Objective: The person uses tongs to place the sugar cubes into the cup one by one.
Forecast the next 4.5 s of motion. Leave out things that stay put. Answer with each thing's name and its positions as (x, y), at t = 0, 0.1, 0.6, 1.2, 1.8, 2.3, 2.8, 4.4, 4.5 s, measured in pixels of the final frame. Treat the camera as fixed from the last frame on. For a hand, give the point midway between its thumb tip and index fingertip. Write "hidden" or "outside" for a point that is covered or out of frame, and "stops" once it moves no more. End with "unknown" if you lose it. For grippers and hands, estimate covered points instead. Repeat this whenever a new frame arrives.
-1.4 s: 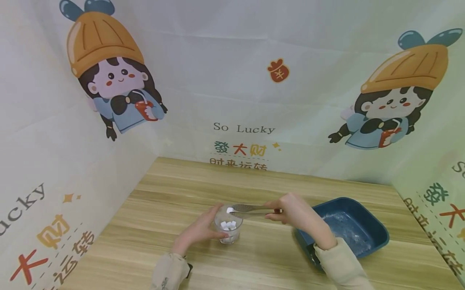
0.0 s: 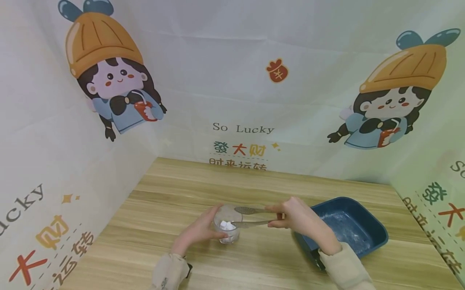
metal tongs: (264, 217) (266, 218) (282, 237) (291, 273) (288, 278) (281, 274) (277, 268) (271, 264) (271, 265)
right hand: (258, 212) (259, 214) (275, 231) (285, 266) (280, 270) (277, 258) (273, 252) (262, 247) (261, 249)

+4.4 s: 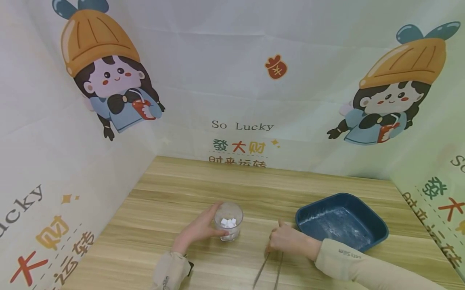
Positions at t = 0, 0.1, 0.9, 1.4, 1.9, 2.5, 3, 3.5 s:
right hand: (262, 244) (262, 246) (261, 246) (260, 246) (261, 247) (272, 244) (280, 235) (281, 226)

